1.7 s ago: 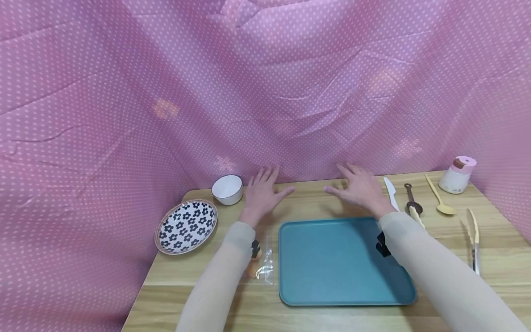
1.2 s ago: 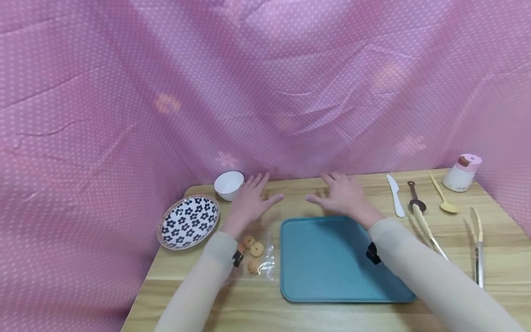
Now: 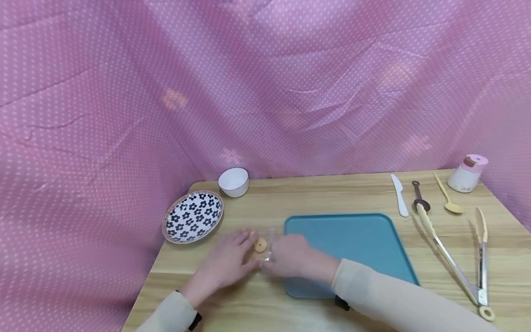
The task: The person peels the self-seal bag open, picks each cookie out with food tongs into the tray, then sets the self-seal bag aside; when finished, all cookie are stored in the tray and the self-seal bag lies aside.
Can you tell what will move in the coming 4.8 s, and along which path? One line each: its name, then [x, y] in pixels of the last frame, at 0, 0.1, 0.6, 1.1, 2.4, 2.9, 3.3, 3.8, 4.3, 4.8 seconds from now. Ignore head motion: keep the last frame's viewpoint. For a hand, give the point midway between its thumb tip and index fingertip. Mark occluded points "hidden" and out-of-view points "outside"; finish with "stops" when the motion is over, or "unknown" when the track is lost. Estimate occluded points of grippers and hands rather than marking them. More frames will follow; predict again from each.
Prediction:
left hand: [257, 246] [257, 250] [255, 256] [253, 257] [243, 256] [236, 255] stops
right hand: [266, 265] [263, 267] [268, 269] [270, 269] [274, 242] [274, 240] [274, 241] [309, 217] [447, 244] [458, 263]

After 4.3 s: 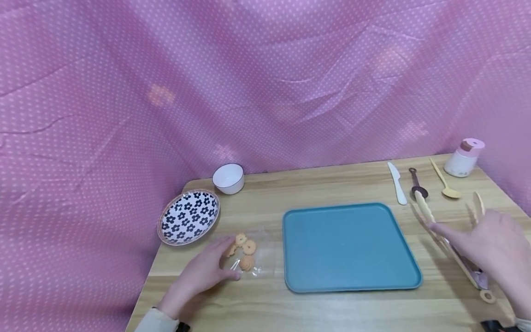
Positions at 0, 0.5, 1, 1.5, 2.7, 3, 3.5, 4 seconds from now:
yellow-tipped metal tongs: [459, 232] [466, 240] [467, 237] [401, 225] [291, 240] [290, 239] [289, 241] [328, 231]
pale ring cookie: [249, 247] [249, 247] [249, 247] [249, 247] [249, 247] [249, 247] [248, 252] [281, 233]
right hand: [448, 232] [458, 251] [461, 250] [397, 227] [291, 240] [289, 240] [289, 241] [327, 231]

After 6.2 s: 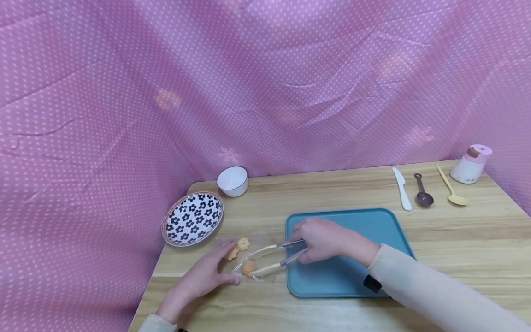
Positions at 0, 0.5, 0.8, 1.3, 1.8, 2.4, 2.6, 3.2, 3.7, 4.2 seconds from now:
yellow-tipped metal tongs: [288, 252] [287, 253] [297, 246] [369, 229] [396, 232] [393, 228] [375, 235] [308, 253] [286, 251] [275, 250]
golden swirl cookie: [249, 267] [248, 266] [258, 257] [323, 226] [347, 225] stops
right hand: [292, 251] [289, 252] [300, 246] [370, 231] [396, 234] [393, 231] [374, 237] [310, 254] [287, 254] [277, 255]

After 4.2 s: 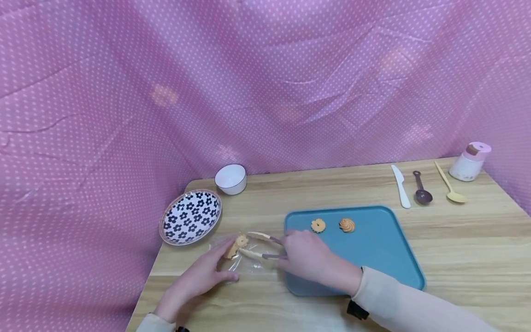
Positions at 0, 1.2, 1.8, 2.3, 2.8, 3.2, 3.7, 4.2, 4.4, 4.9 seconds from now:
yellow-tipped metal tongs: [274, 249] [328, 249] [375, 265] [365, 259] [304, 252] [284, 250] [271, 250] [284, 249] [310, 246] [399, 256]
pale ring cookie: [241, 242] [284, 237] [327, 249] stops
flower-shaped cookie: [231, 251] [231, 251] [231, 251] [231, 251] [231, 251] [231, 251] [231, 251] [242, 249] [265, 242] [346, 239]
right hand: [276, 254] [329, 252] [381, 269] [367, 263] [306, 253] [284, 250] [270, 250] [281, 248] [310, 248] [403, 260]

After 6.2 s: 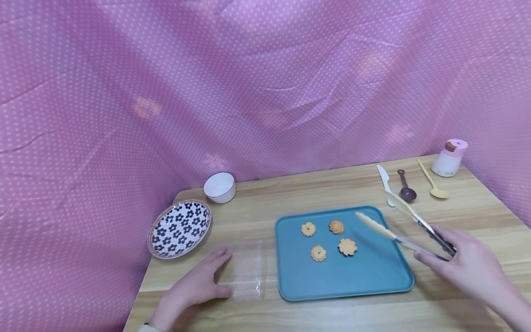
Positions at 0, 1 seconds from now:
yellow-tipped metal tongs: [412, 231] [441, 235]
right hand: [417, 239] [438, 248]

